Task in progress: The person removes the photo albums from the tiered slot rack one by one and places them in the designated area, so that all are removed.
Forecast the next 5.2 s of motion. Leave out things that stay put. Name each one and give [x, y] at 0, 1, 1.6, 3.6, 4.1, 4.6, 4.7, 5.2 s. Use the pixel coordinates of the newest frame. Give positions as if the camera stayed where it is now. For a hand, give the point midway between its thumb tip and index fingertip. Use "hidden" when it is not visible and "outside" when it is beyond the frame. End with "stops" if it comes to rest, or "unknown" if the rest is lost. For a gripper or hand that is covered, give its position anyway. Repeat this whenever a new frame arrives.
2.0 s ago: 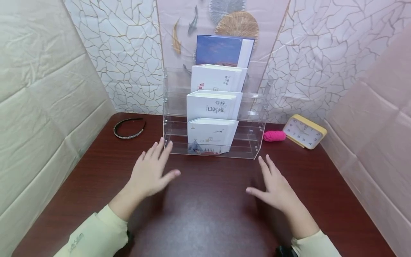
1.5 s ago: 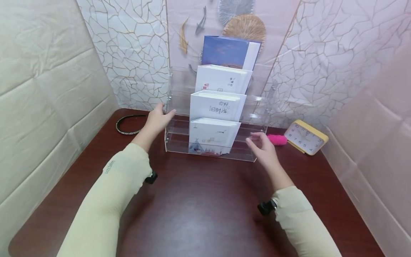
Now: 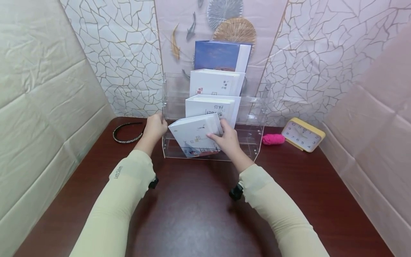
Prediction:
white photo album with tent illustration: [196, 136] [214, 126] [230, 121] hidden hidden [316, 197] stops
right hand: [216, 130] [234, 120] [249, 116] unknown

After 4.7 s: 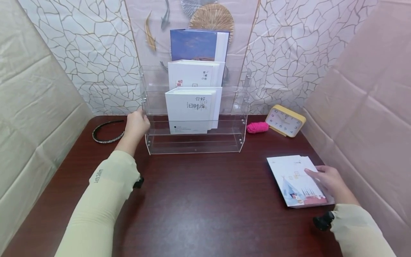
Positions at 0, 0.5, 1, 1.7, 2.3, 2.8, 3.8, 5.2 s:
white photo album with Chinese lettering: [191, 111] [191, 111] [191, 111] [191, 111] [193, 111] [193, 111] [183, 106] [187, 97]
right hand: [315, 168] [314, 169] [314, 171] [246, 103] [216, 107] [212, 107] [202, 98] [208, 89]

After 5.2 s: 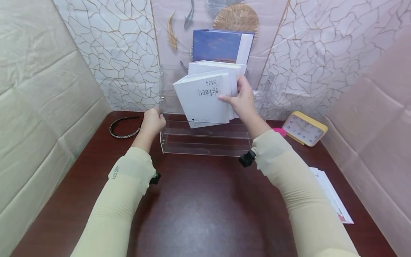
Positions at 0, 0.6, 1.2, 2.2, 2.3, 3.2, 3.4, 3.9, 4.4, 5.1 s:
white photo album with Chinese lettering: [205, 99] [230, 85] [258, 142] [263, 187] stops
white photo album with yellow sofa illustration: [215, 67] [215, 67] [215, 67] [215, 67] [215, 67] [215, 67] [215, 67] [215, 67] [214, 89] [213, 88]
right hand: [228, 91] [254, 75] [281, 128] [283, 173] [283, 173] [281, 175] [281, 165] [266, 90] [242, 83] [235, 84]

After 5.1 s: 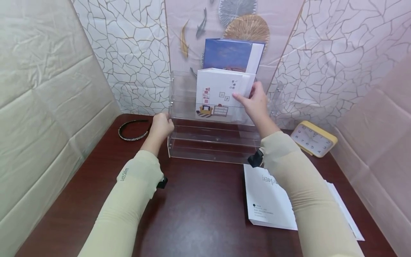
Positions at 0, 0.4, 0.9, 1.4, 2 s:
white photo album with yellow sofa illustration: [223, 95] [214, 90] [214, 89] [226, 77] [239, 70]
right hand: [244, 91] [237, 82] [235, 81] [246, 68] [262, 60]

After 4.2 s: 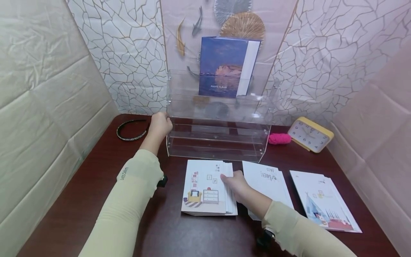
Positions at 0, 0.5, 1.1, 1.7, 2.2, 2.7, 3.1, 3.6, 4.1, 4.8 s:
blue photo album: [228, 67] [228, 67] [228, 67] [228, 69] [228, 69] [215, 59] [215, 59] [227, 45] [238, 37] [210, 152]
right hand: [228, 175] [228, 180] [231, 135] [253, 63] [247, 65] [235, 48] [234, 47] [248, 36] [262, 30] [228, 137]

